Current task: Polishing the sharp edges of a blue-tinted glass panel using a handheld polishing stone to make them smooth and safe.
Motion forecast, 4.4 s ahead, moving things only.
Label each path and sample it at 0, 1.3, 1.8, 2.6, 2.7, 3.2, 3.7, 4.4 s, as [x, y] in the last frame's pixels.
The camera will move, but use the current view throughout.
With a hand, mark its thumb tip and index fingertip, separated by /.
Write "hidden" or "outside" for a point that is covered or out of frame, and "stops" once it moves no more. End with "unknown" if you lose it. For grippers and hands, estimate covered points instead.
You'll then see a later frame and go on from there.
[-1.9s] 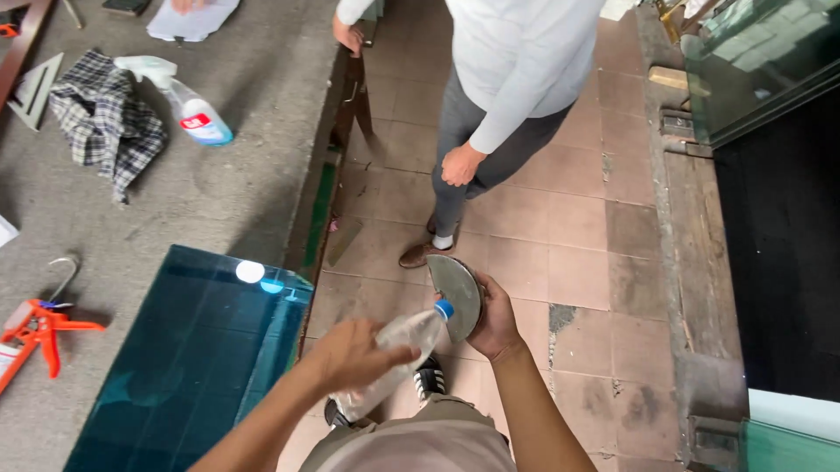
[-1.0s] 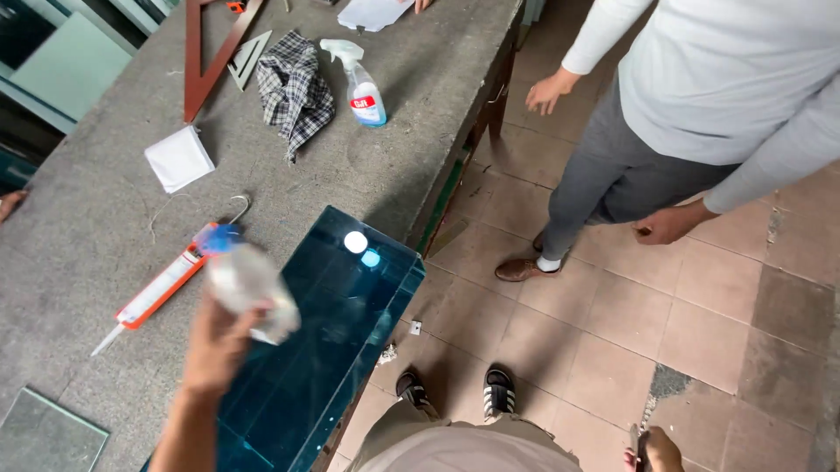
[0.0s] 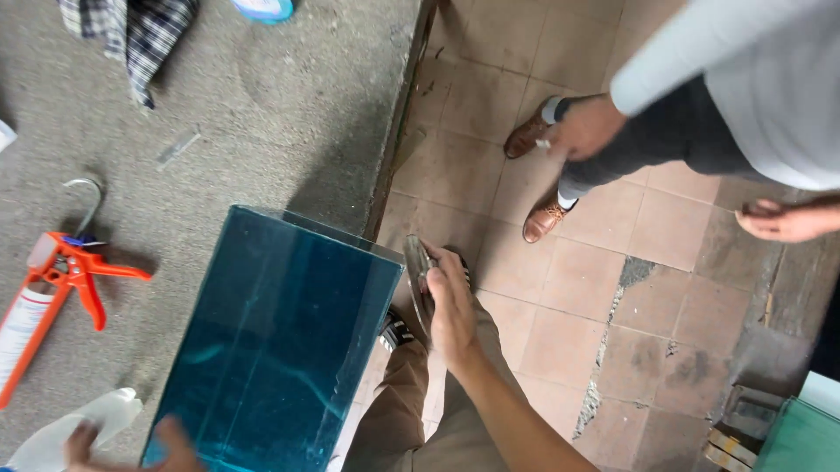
gray half-round polishing stone: [420, 282] [414, 255] [410, 266] [415, 268] [414, 257] [412, 251] [414, 259] [410, 231]
right hand: [434, 272]/[418, 245] [430, 248]/[412, 237] [424, 259]/[412, 247] [432, 255]/[415, 244] [432, 254]/[417, 243] [430, 254]/[420, 239] [426, 254]/[422, 238] [426, 234]/[423, 212]

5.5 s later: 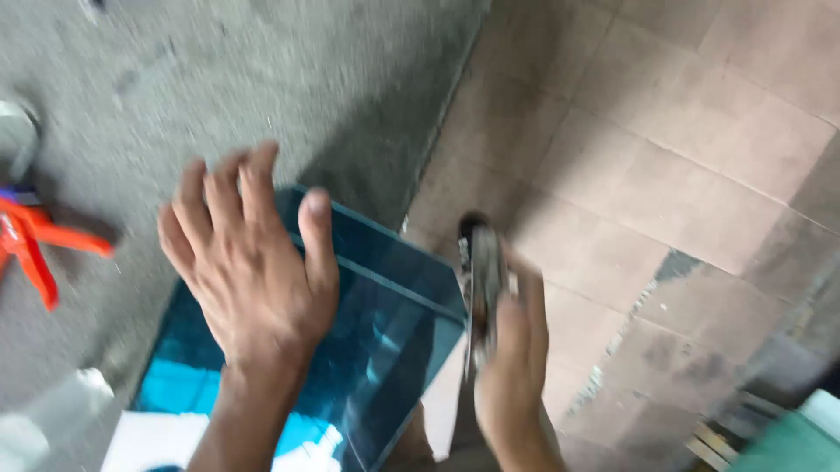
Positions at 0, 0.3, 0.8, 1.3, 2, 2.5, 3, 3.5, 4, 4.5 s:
gray half-round polishing stone: [483, 296] [489, 295] [493, 292] [486, 321] [481, 350] [472, 331] [485, 352] stops
right hand: [511, 316]/[488, 278] [512, 304]/[496, 261] [520, 310]/[513, 266] [502, 283]/[479, 246] [507, 338]/[491, 289] [497, 318]/[477, 276] [509, 351]/[487, 300] [509, 346]/[494, 296] [507, 348]/[494, 297] [505, 332]/[494, 283]

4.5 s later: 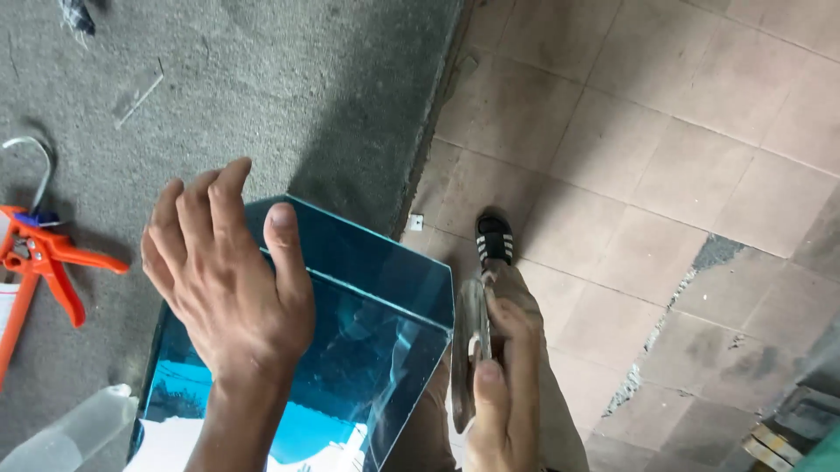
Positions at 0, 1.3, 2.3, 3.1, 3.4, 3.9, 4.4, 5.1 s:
gray half-round polishing stone: [470, 351] [454, 310] [472, 285] [579, 409] [612, 397] [505, 352] [516, 349] [503, 337]
left hand: [280, 212]/[245, 166] [287, 215]/[254, 181] [295, 212]/[255, 165] [467, 373]/[456, 340] [464, 334]/[457, 325] [426, 324]/[415, 295] [421, 313]/[412, 292] [422, 303]/[413, 292]
right hand: [491, 334]/[484, 281] [477, 293]/[466, 265] [480, 248]/[454, 248] [588, 363]/[551, 355] [634, 343]/[585, 346] [504, 336]/[456, 350] [500, 345]/[461, 351] [505, 324]/[487, 307]

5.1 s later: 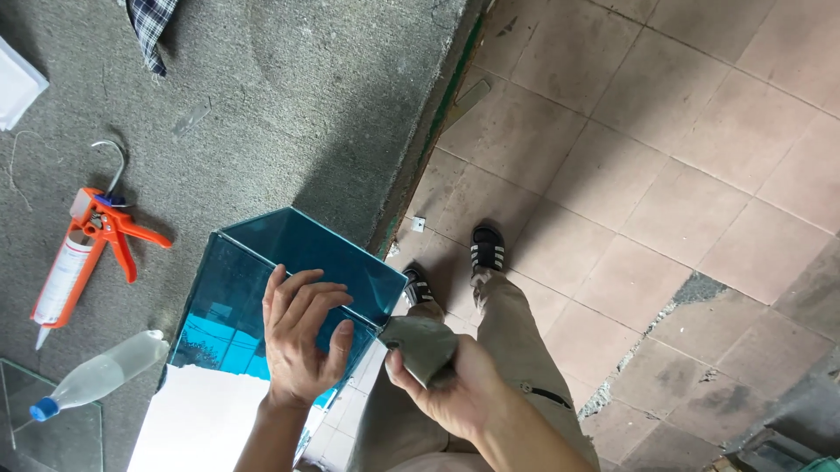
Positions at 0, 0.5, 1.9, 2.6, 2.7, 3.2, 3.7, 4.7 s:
gray half-round polishing stone: [420, 346] [425, 350] [427, 350] [422, 331] [431, 342] [505, 338] [420, 369] [410, 344]
left hand: [349, 318]/[350, 307] [348, 317]/[350, 306] [341, 314]/[347, 302] [353, 325]/[355, 306] [374, 335]/[367, 313] [383, 322]/[381, 322] [337, 271]/[339, 269] [335, 267]/[340, 262]
right hand: [423, 337]/[413, 323] [426, 341]/[413, 327] [424, 340]/[409, 332] [423, 323]/[415, 307] [437, 324]/[427, 308] [516, 327]/[506, 308] [436, 380]/[434, 328] [427, 329]/[411, 319]

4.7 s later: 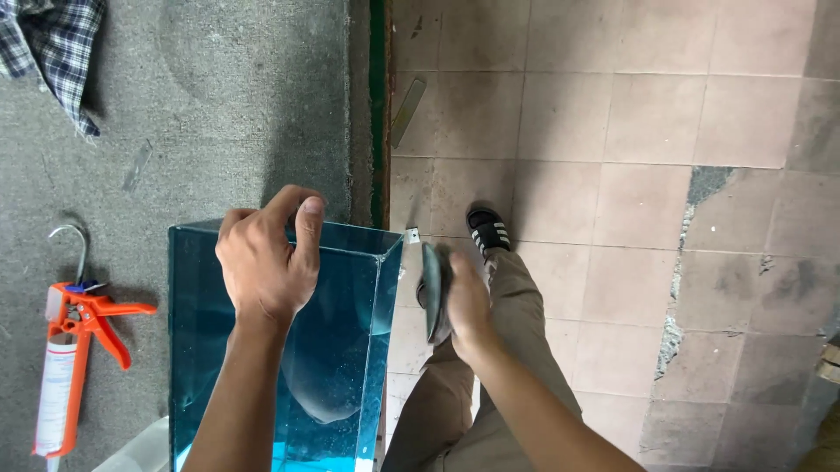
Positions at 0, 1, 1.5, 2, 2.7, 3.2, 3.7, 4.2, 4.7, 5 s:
gray half-round polishing stone: [434, 292] [428, 248] [473, 275] [402, 275] [398, 270] [393, 272] [393, 269] [398, 256] [443, 328] [375, 394]
left hand: [312, 202]/[321, 213] [311, 198]/[319, 212] [312, 194]/[316, 208] [304, 197]/[317, 208] [305, 204]/[318, 216] [301, 203]/[315, 215] [303, 203]/[315, 209] [302, 200]/[314, 210] [310, 207]/[318, 216] [271, 243]/[289, 224]
right hand: [445, 268]/[425, 268] [434, 258]/[423, 245] [486, 227]/[456, 237] [416, 291]/[427, 254] [381, 291]/[415, 266] [373, 292]/[413, 270] [374, 287]/[414, 264] [408, 271]/[411, 253] [475, 324]/[457, 290] [377, 413]/[375, 358]

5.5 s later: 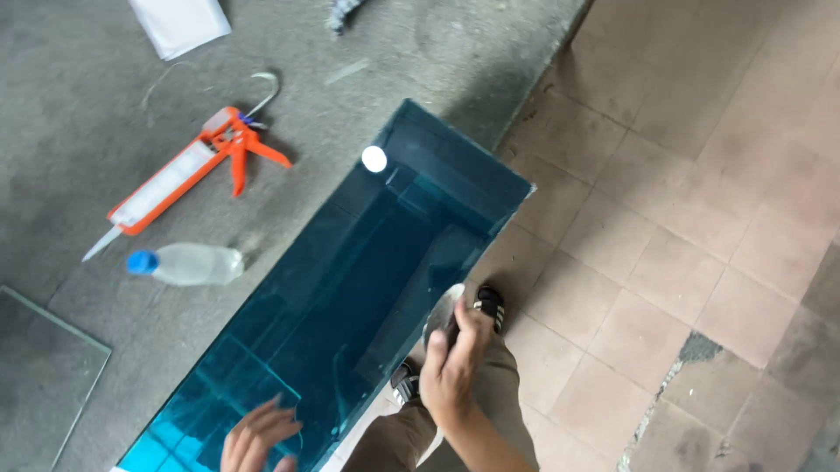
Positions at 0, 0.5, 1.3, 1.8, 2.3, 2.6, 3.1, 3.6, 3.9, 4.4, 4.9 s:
gray half-round polishing stone: [444, 319] [391, 374] outside outside [323, 471] [442, 273] outside outside outside outside outside
left hand: [290, 445]/[301, 426] outside/[104, 466] outside outside outside/[115, 471] outside/[122, 471] outside outside outside/[109, 468] outside/[116, 461] outside/[124, 456]
right hand: [455, 314]/[468, 289] [398, 376]/[416, 349] outside outside [337, 460]/[358, 428] [439, 271]/[462, 255] outside outside outside outside outside

